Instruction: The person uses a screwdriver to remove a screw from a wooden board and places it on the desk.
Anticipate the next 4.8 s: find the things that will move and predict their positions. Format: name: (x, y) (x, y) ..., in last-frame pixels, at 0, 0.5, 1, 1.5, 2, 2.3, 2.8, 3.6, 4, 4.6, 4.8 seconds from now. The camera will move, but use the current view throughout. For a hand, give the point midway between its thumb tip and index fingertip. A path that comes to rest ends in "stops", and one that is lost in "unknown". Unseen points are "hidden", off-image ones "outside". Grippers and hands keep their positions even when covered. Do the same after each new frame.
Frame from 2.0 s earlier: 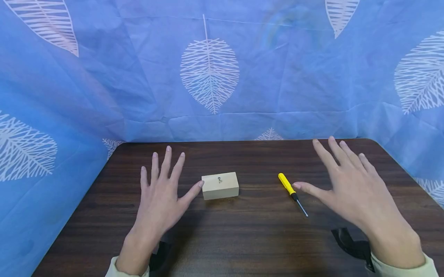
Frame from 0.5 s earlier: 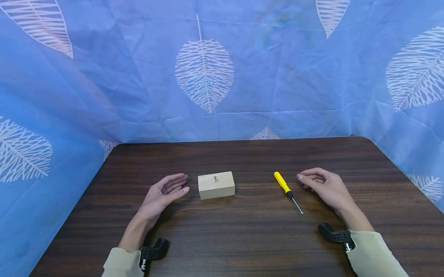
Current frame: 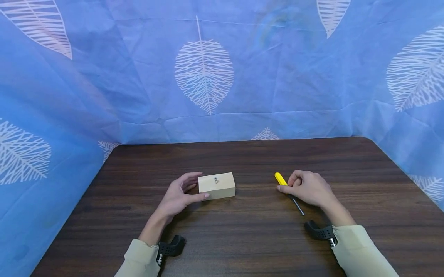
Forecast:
yellow-handled screwdriver: (287, 190) (285, 188) (261, 161) (228, 150) (216, 156) (215, 157) (213, 160) stops
right hand: (289, 188) (287, 185) (265, 162) (232, 152) (220, 155) (218, 158) (212, 160) (211, 159) (210, 160) (210, 155) (210, 154)

